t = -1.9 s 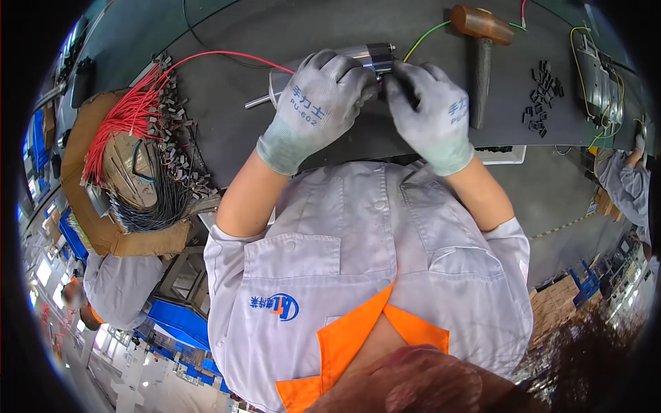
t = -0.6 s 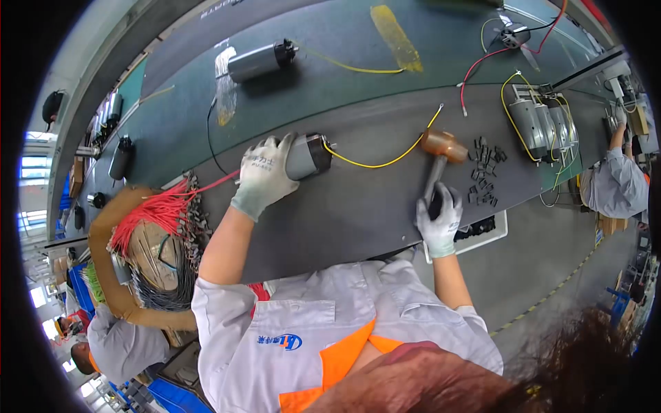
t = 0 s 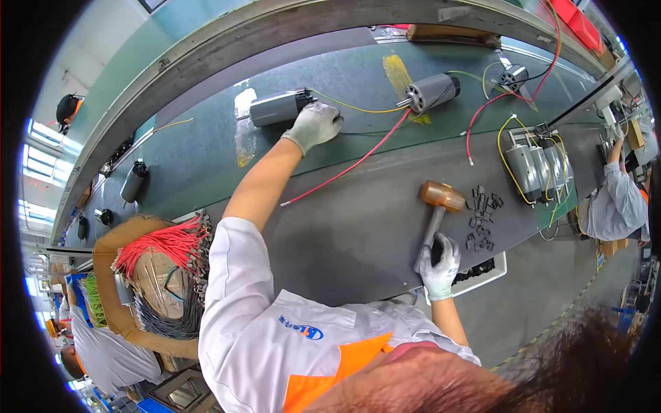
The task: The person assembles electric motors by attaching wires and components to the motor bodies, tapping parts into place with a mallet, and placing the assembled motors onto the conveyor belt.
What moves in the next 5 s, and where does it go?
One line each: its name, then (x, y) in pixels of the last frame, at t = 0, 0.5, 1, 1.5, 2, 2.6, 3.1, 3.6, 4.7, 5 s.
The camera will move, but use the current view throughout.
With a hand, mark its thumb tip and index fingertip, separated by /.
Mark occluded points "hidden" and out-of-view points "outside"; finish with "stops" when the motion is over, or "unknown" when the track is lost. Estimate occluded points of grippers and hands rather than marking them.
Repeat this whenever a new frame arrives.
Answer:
gray cylindrical motor: (279, 107) (285, 102) (316, 255) (299, 277) (302, 269) (292, 272) (302, 264) (301, 264) (315, 273) (308, 271)
black lead wire: hidden hidden hidden hidden (191, 318) (244, 252) (254, 247) (253, 246) (260, 242) (249, 249)
left hand: (339, 124)/(335, 113) (291, 122)/(286, 93) (314, 275)/(308, 230) (178, 306)/(178, 305) (174, 314)/(172, 312) (321, 272)/(320, 267) (312, 262)/(311, 260) (321, 272)/(322, 266) (341, 282)/(342, 270) (329, 265)/(320, 232)
right hand: (424, 248)/(437, 234) (425, 247)/(439, 235) (399, 251)/(408, 236) (329, 257)/(332, 250) (331, 242)/(335, 238) (348, 266)/(338, 254) (353, 261)/(351, 250) (344, 266)/(334, 256) (472, 204)/(477, 197) (464, 203)/(470, 192)

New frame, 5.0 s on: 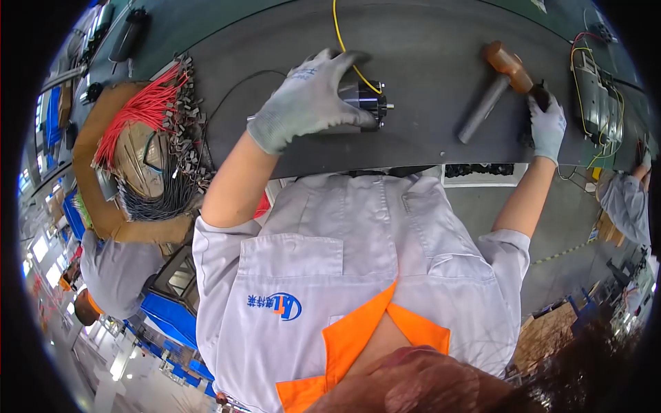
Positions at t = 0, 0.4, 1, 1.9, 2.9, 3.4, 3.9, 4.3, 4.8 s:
gray cylindrical motor: (333, 109) (336, 108) (337, 108) (326, 103) (315, 97) (360, 112) (375, 128) (336, 98) (328, 119)
brown-headed mallet: (501, 80) (501, 80) (501, 80) (501, 80) (403, 79) (480, 58) stops
black lead wire: (243, 80) (251, 85) (254, 80) (243, 93) (219, 102) (243, 121) (234, 115) (227, 110) (237, 136)
red lead wire: hidden hidden hidden hidden hidden hidden (127, 111) (135, 101) (258, 92)
left hand: (364, 107)/(354, 60) (371, 118)/(358, 73) (378, 114)/(367, 73) (353, 115)/(352, 107) (322, 90)/(322, 81) (353, 144)/(354, 136) (161, 78)/(157, 71) (186, 55)/(185, 54) (371, 102)/(362, 88)
right hand: (529, 92)/(538, 84) (498, 99)/(508, 87) (394, 114)/(393, 105) (381, 104)/(388, 91) (403, 130)/(421, 102) (430, 76)/(439, 65) (404, 152)/(408, 88) (360, 124)/(364, 80) (388, 138)/(389, 105)

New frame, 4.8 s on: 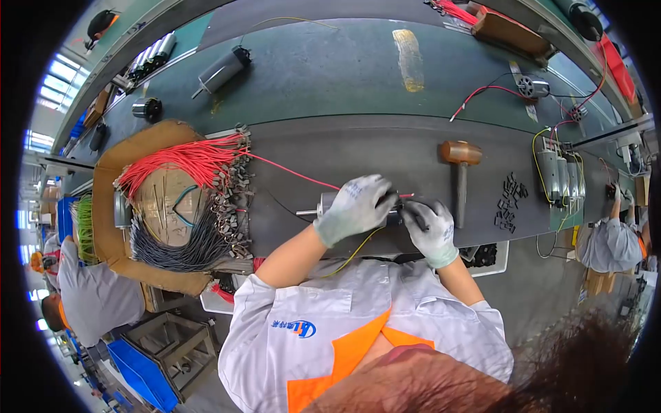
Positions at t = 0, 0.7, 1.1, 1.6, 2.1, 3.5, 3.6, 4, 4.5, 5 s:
gray cylindrical motor: (359, 210) (363, 215) (362, 213) (365, 212) (378, 210) (361, 217) stops
black lead wire: (289, 210) (291, 202) (298, 202) (300, 201) (321, 197) (298, 204) (300, 202) (298, 202) (306, 204) (298, 207)
red lead wire: (315, 181) (320, 188) (330, 169) (323, 173) (329, 172) (321, 179) (319, 181) (313, 187) stops
left hand: (392, 198)/(386, 189) (378, 208)/(374, 203) (380, 225)/(383, 216) (381, 228)/(384, 221) (387, 224)/(390, 219) (393, 216)/(393, 195) (385, 220)/(385, 204) (376, 224)/(373, 218) stops
right hand: (399, 225)/(402, 201) (405, 214)/(404, 200) (402, 233)/(395, 214) (396, 231)/(397, 215) (491, 190)/(499, 181) (402, 214)/(402, 209) (402, 212)/(403, 206) (394, 214)/(397, 204) (392, 222)/(396, 212) (392, 219)/(394, 209)

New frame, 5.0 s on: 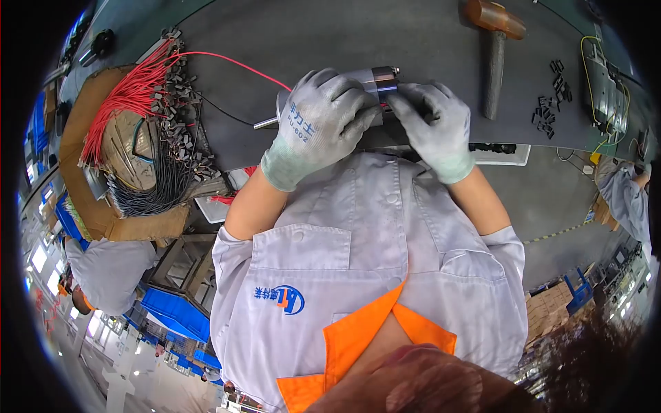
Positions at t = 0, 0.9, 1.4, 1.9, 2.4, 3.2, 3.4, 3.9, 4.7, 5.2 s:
gray cylindrical motor: (339, 101) (334, 84) (341, 74) outside hidden hidden hidden hidden hidden hidden
gray cylindrical motor: outside outside outside outside outside (363, 96) (378, 116) (360, 106) (323, 103) (358, 68)
brown-headed mallet: (497, 36) (425, 60) (540, 79) stops
black lead wire: (231, 116) (208, 118) (212, 126) (325, 17) outside stops
red lead wire: (260, 74) (231, 52) (246, 60) outside outside stops
black lead wire: hidden hidden hidden hidden hidden hidden hidden hidden (202, 129) (243, 55)
left hand: (374, 116)/(366, 106) (347, 67)/(341, 58) (317, 104)/(332, 52) outside unknown
right hand: (394, 105)/(397, 89) (430, 119)/(440, 100) (516, 115)/(530, 105) (516, 117)/(527, 109) (513, 117)/(527, 110) (480, 117)/(505, 100) (394, 110)/(414, 68) (406, 79)/(406, 59) (403, 57)/(408, 20) (432, 87)/(419, 58)

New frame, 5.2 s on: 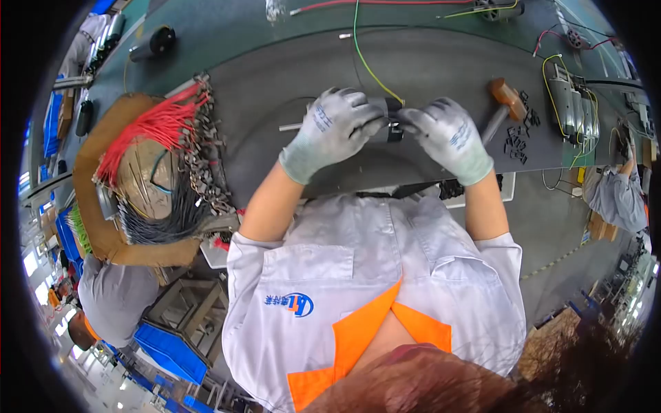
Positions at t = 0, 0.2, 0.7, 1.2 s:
left hand: (377, 128)/(379, 118) (385, 123)/(383, 115) (376, 109)/(373, 104) (378, 134)/(380, 125)

